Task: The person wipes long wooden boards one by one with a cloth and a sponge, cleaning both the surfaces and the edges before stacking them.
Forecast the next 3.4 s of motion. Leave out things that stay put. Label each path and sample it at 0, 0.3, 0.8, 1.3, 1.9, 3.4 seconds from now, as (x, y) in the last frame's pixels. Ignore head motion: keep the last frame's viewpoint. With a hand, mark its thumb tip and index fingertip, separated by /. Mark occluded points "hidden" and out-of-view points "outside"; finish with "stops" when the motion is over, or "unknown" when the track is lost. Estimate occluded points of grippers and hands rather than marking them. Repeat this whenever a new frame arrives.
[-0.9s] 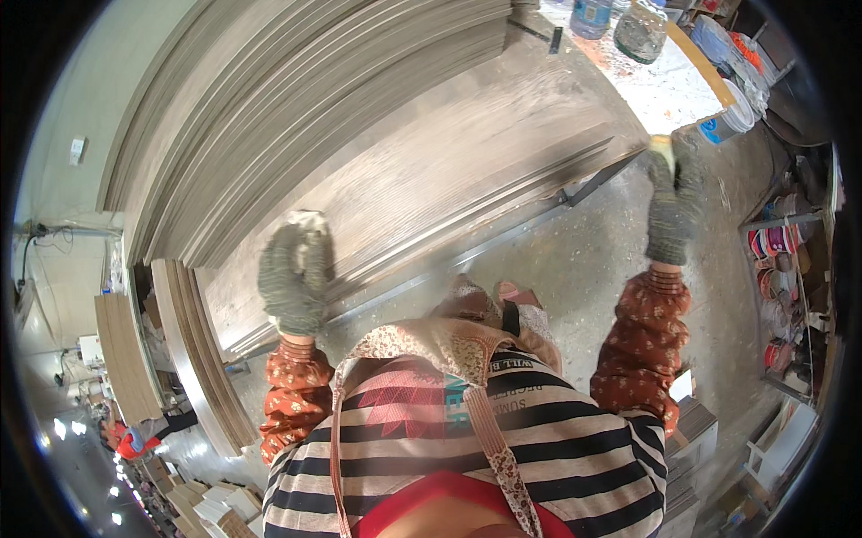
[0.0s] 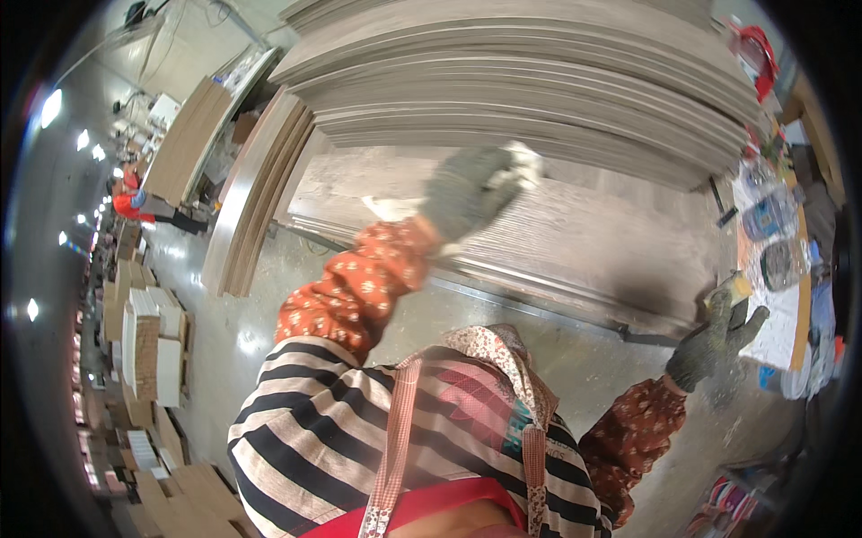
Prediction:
long grey wood-grain board: (536, 231) (536, 231) (520, 241) (531, 236) (541, 245) (541, 245)
white cloth: (519, 165) (307, 158) (297, 204) (287, 152) (322, 204) (321, 183)
yellow sponge: (737, 288) (722, 257) hidden hidden (718, 295) (734, 321)
left hand: (520, 186)/(519, 162) (309, 163)/(299, 163) (313, 176)/(323, 168) (276, 172)/(274, 152) (324, 189)/(327, 177) (339, 168)/(338, 151)
right hand: (727, 300)/(750, 301) (733, 248)/(752, 241) (735, 237)/(757, 238) (774, 274)/(774, 263) (712, 305)/(733, 292) (725, 320)/(743, 314)

